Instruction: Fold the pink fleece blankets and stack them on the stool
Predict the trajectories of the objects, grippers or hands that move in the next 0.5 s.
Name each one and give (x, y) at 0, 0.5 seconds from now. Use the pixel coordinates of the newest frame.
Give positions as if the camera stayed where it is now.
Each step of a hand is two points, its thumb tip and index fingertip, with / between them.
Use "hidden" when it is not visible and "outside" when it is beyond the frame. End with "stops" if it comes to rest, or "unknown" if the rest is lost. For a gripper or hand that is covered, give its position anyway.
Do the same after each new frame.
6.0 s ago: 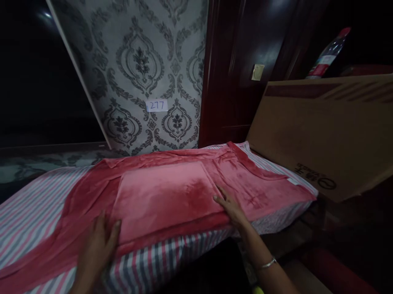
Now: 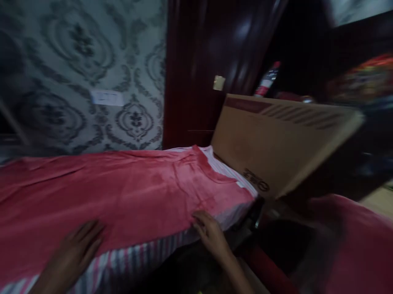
left hand: (92, 248)/(104, 235) (37, 282)/(51, 255)
right hand: (196, 224)/(189, 216) (177, 226)/(174, 219)

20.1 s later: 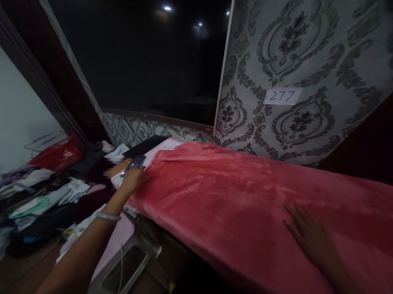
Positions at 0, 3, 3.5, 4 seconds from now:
large pink fleece blanket: (258, 208) (255, 203) (252, 216) (252, 216)
left hand: (143, 175)/(146, 169) (186, 132)/(186, 132) (191, 142)/(190, 139) (183, 165)/(182, 160)

